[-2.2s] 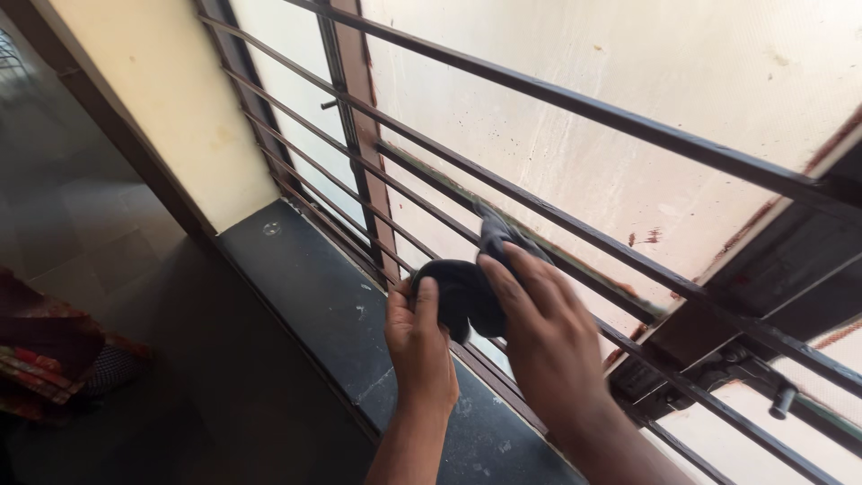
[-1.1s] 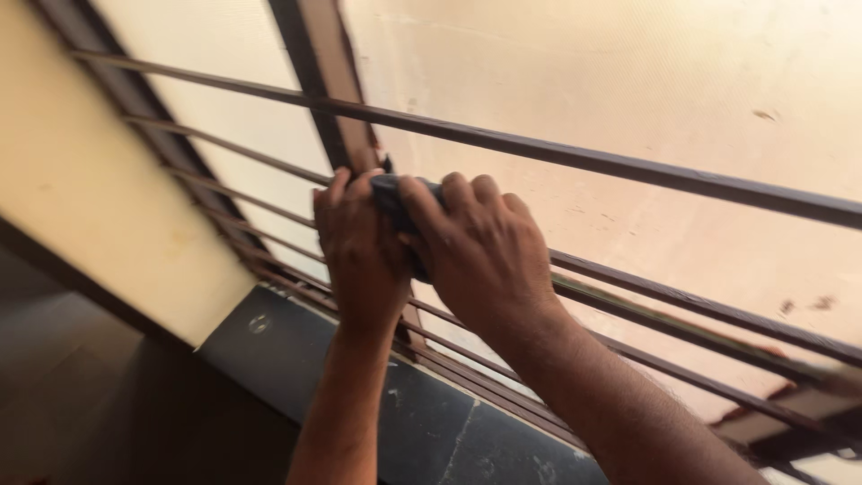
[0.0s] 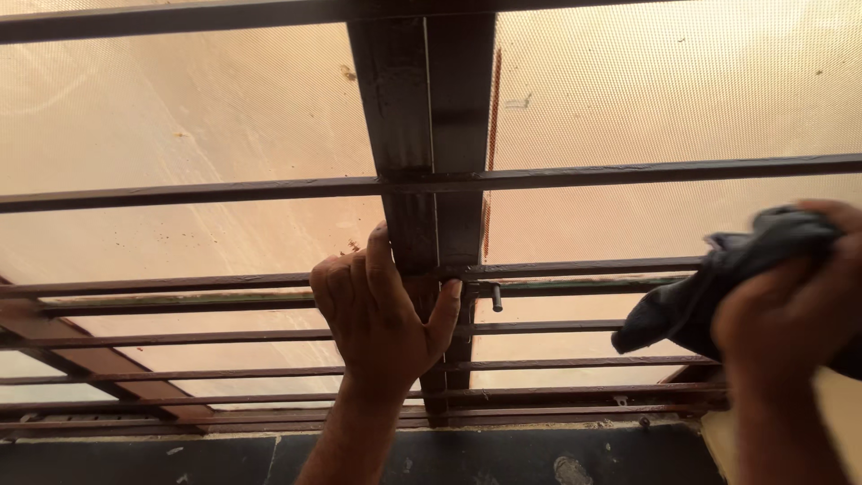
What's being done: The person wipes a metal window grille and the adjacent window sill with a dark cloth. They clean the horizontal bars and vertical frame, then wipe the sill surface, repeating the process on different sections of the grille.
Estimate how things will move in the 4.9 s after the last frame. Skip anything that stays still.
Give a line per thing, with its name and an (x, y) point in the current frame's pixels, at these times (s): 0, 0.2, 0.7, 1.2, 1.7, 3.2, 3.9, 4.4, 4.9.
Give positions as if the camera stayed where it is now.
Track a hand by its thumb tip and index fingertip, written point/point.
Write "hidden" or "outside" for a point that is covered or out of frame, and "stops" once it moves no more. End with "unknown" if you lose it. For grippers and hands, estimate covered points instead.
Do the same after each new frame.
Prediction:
dark grey cloth: (721, 280) (661, 317) (740, 315) (702, 329) (582, 371) (750, 354) (649, 365) (750, 387) (596, 374)
left hand: (457, 275)/(381, 226) (454, 277)/(390, 225) (463, 287)/(408, 240) (453, 290)/(395, 245) (467, 293)/(408, 247) (468, 298)/(416, 253) (469, 288)/(408, 250) (466, 292)/(403, 252) (467, 295)/(395, 254)
right hand: (787, 237)/(787, 211) (526, 255)/(551, 226) (787, 243)/(801, 235) (679, 321)/(716, 310) (586, 334)/(607, 312) (762, 332)/(794, 316) (669, 363)/(679, 336) (668, 374)/(685, 356) (578, 396)/(581, 378)

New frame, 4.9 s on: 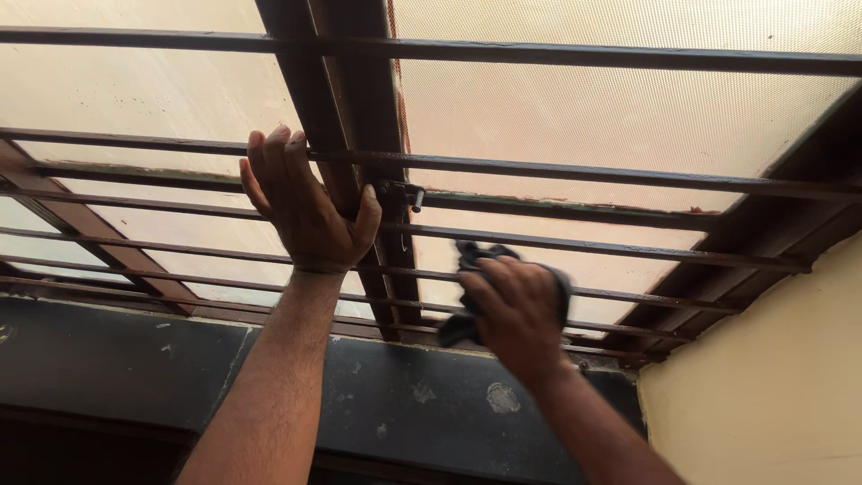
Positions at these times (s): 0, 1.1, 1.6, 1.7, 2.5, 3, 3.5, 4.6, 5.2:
dark grey cloth: (485, 276) (495, 283) (595, 297) (524, 286) (661, 304) (515, 274) (650, 297) (602, 324) (435, 320)
left hand: (367, 183)/(298, 133) (368, 188)/(302, 140) (360, 188)/(303, 140) (359, 188)/(303, 140) (370, 194)/(299, 144) (411, 232)/(327, 197) (390, 293)/(342, 255) (364, 300)/(344, 255) (366, 292)/(348, 255)
right hand: (470, 296)/(466, 274) (476, 313)/(486, 279) (566, 275)/(573, 274) (479, 275)/(490, 268) (644, 304)/(658, 290) (494, 307)/(491, 280) (639, 319)/(643, 292) (600, 328)/(604, 305) (445, 318)/(430, 291)

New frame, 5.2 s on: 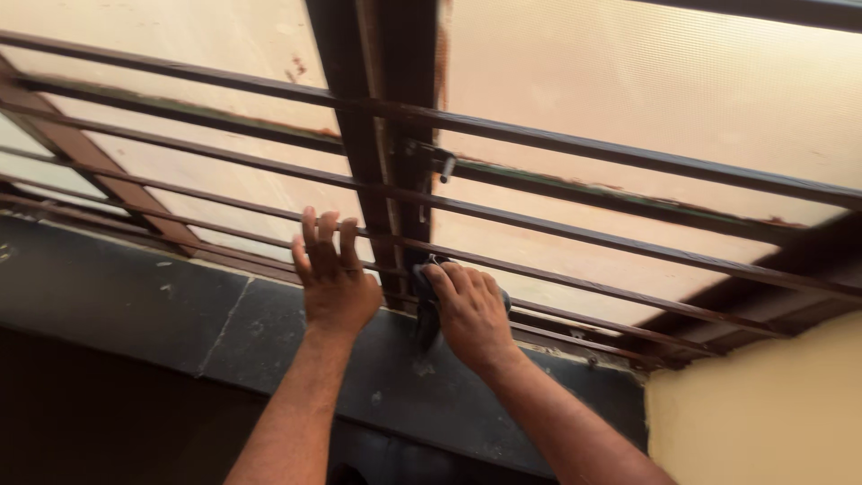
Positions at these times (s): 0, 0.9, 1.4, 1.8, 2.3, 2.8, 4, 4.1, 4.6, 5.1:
dark grey cloth: (434, 299) (580, 356) (426, 324) (579, 372) (501, 391) (469, 383) (123, 320) (84, 319) outside outside
left hand: (363, 260)/(348, 218) (402, 388)/(372, 332) (425, 388)/(405, 336) (490, 431)/(468, 371) (473, 392)/(458, 380) (420, 409)/(413, 374) (142, 355)/(110, 338) (105, 351)/(71, 336) outside outside
right hand: (444, 298)/(433, 268) (520, 335)/(531, 310) (447, 321)/(435, 295) (617, 372)/(624, 346) (521, 378)/(528, 336) (525, 413)/(513, 381) (135, 353)/(125, 324) (96, 348)/(87, 320) outside outside

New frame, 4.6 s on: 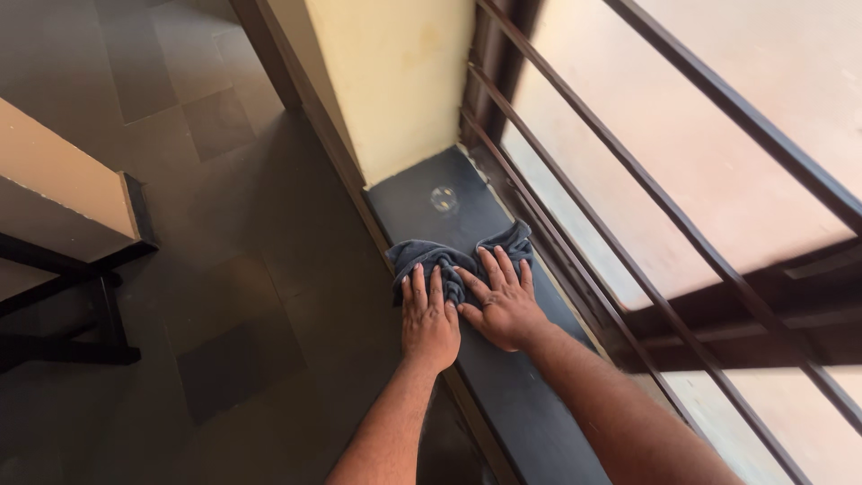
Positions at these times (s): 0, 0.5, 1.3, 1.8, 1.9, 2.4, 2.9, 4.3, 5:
dark grey cloth: (455, 265) (423, 192) (450, 220) (546, 364) (565, 403) outside outside (594, 405) outside
left hand: (451, 303)/(434, 268) (424, 228)/(408, 198) (441, 272)/(437, 232) (545, 427)/(550, 373) (555, 470)/(568, 415) outside outside (593, 444)/(604, 406) outside
right hand: (461, 308)/(460, 269) (431, 225)/(429, 191) (454, 255)/(471, 213) (560, 418)/(596, 386) (579, 467)/(617, 437) outside outside outside/(638, 448) outside

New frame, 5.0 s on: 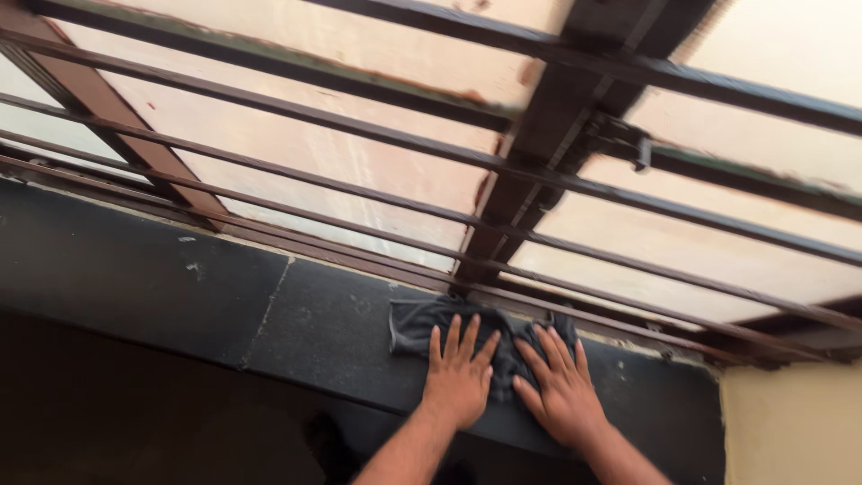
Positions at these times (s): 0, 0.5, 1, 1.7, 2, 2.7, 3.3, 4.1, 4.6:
dark grey cloth: (482, 334) (520, 379) (564, 374) (645, 393) (644, 375) (580, 379) (594, 256) (834, 320) (810, 331)
left hand: (491, 371)/(496, 331) (515, 433)/(519, 388) (563, 416)/(569, 375) (646, 455)/(664, 412) (647, 423)/(657, 380) (583, 404)/(584, 394) (540, 244)/(553, 219) (802, 314)/(799, 285) (749, 311)/(782, 290)
right hand: (517, 382)/(521, 341) (555, 441)/(568, 399) (598, 406)/(610, 372) (658, 453)/(685, 407) (658, 418)/(685, 371) (609, 412)/(606, 384) (590, 258)/(619, 237) (838, 334)/outside (811, 345)/(841, 308)

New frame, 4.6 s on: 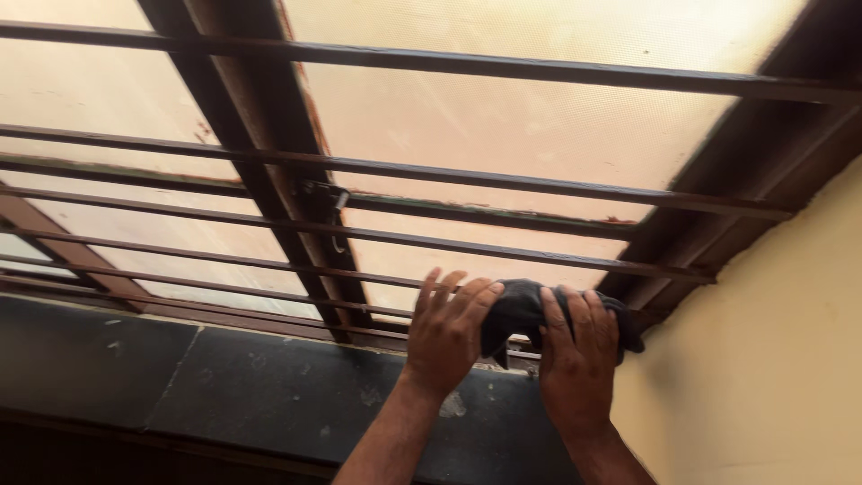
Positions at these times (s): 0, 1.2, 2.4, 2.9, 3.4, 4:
dark grey cloth: (528, 313) (550, 234) (503, 255) (370, 162) (518, 194) (414, 159)
left hand: (479, 304)/(496, 283) (504, 240)/(498, 210) (285, 244)/(287, 204) (297, 232)/(283, 208) (280, 239)/(279, 212) (335, 246)/(318, 218)
right hand: (542, 326)/(546, 290) (582, 236)/(590, 206) (523, 239)/(529, 216) (232, 130)/(277, 115) (532, 150)/(574, 151) (273, 133)/(321, 122)

